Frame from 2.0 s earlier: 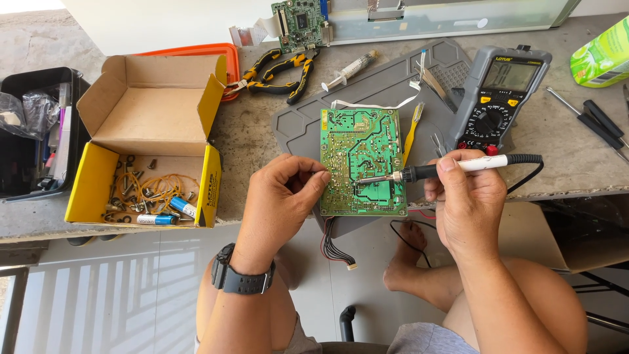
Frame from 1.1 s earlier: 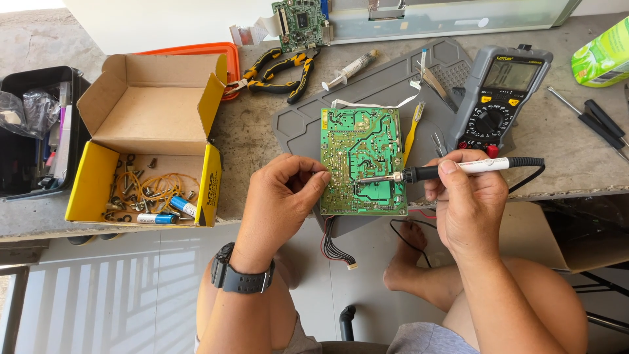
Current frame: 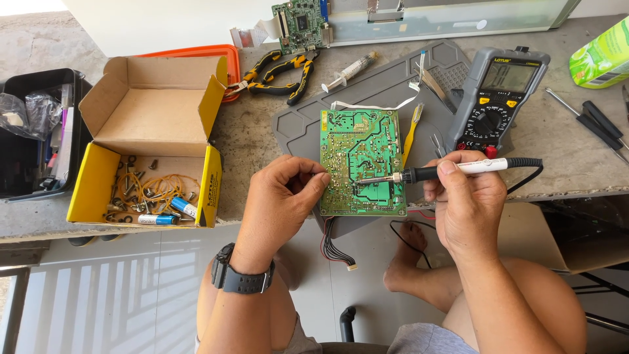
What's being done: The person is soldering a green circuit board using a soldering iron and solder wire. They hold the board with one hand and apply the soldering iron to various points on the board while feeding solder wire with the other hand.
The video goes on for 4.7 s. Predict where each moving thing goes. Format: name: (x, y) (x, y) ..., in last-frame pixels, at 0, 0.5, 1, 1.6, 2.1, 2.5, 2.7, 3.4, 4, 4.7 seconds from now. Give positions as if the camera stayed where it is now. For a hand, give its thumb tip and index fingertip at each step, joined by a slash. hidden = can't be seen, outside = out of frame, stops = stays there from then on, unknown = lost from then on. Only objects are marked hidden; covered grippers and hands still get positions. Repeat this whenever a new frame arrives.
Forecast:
white and black soldering iron: (436, 172) (444, 162) (462, 156) (452, 157) (442, 160) (446, 157) (445, 157) (451, 164) (438, 162) (434, 162)
thin solder wire: (332, 177) (315, 165) (277, 201) (287, 193) (272, 169) (296, 154) (310, 139) (285, 134) (312, 141) (320, 147)
left hand: (322, 174)/(322, 173) (305, 164)/(306, 162) (256, 174)/(268, 177) (285, 188)/(282, 194) (293, 159)/(282, 159) (290, 151)/(293, 150) (302, 137)/(305, 133) (286, 137)/(278, 133) (314, 145)/(316, 146) (326, 151)/(328, 147)
right hand: (443, 163)/(443, 164) (457, 154)/(453, 158) (475, 150)/(467, 150) (457, 155)/(457, 151) (447, 156)/(448, 153) (454, 151)/(452, 152) (453, 148)/(451, 151) (461, 159)/(456, 162) (449, 156)/(445, 158) (445, 156)/(441, 158)

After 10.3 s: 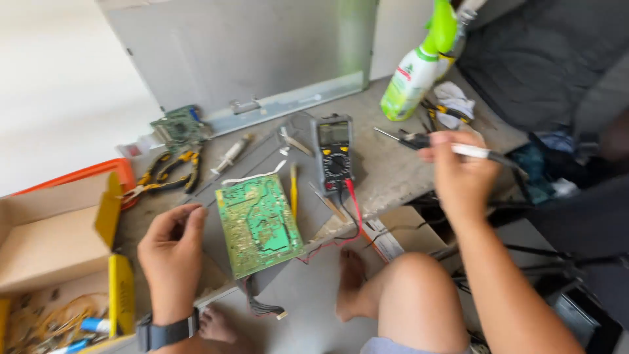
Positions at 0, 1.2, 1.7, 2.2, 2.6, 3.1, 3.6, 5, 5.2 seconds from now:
white and black soldering iron: (436, 145) (450, 173) (451, 180) (295, 239) (214, 253) (203, 251) (187, 239) (204, 235) (228, 209)
thin solder wire: (208, 205) (199, 219) (199, 220) (178, 226) (169, 250) (176, 243) (172, 244) stops
left hand: (200, 213)/(199, 208) (193, 221)/(192, 218) (192, 223)/(191, 218) (172, 230)/(173, 228) (165, 256)/(169, 260) (183, 265)/(184, 258) (176, 266)/(182, 264) stops
right hand: (439, 136)/(443, 139) (463, 161)/(455, 166) (462, 172)/(456, 175) (292, 248)/(291, 233) (211, 262)/(202, 247) (204, 252)/(181, 253) (186, 241)/(181, 235) (206, 238)/(195, 231) (222, 207)/(227, 203)

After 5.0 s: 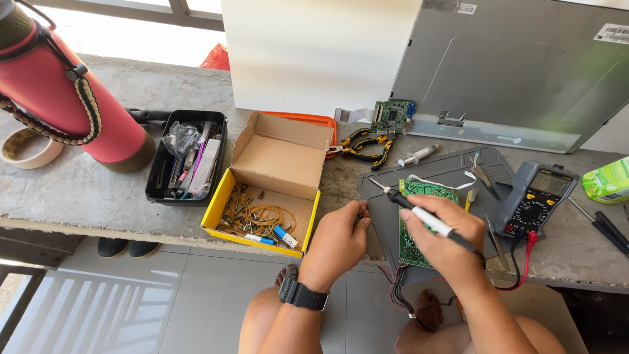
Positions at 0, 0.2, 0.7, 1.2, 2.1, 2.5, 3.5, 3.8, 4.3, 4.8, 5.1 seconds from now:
white and black soldering iron: (412, 206) (434, 196) (417, 191) (403, 197) (529, 242) (510, 250) (495, 247) (492, 247) (491, 246) stops
thin solder wire: (371, 200) (370, 199) (371, 199) (370, 200) (367, 201) (374, 201) (402, 202) (404, 205) (400, 200) (397, 200) (391, 199)
left hand: (365, 217)/(367, 219) (365, 218)/(367, 221) (364, 219)/(367, 221) (365, 219)/(367, 221) (368, 208)/(368, 209) (374, 208)/(373, 211) (406, 206)/(401, 210) (406, 210)/(406, 211) (397, 204)/(399, 203) (395, 204)/(391, 207) (390, 203)/(389, 202)
right hand: (409, 210)/(409, 199) (431, 192)/(433, 191) (408, 185)/(415, 188) (395, 193)/(404, 190) (546, 232)/(537, 251) (504, 253)/(505, 239) (498, 240)/(493, 242) (494, 240)/(489, 242) (489, 240)/(485, 241) stops

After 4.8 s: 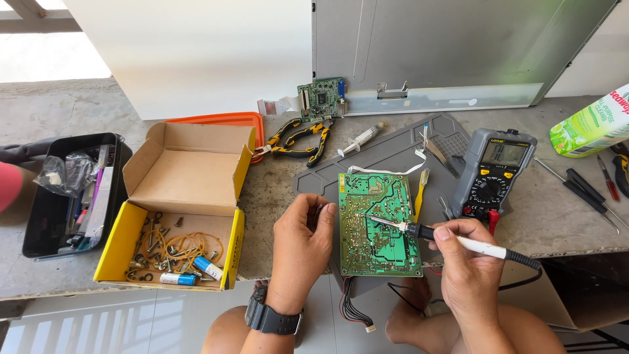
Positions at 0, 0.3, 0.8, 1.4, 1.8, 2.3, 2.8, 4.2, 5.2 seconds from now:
thin solder wire: (332, 203) (325, 202) (338, 206) (340, 206) (342, 206) (346, 209) (346, 209) (342, 206) (355, 214)
left hand: (330, 208)/(327, 212) (323, 209)/(325, 207) (335, 212)/(334, 215) (337, 210)/(337, 213) (341, 211)/(339, 213) (348, 214)/(348, 212) (350, 214)/(349, 213) (343, 210)/(345, 210) (357, 218)/(358, 213)

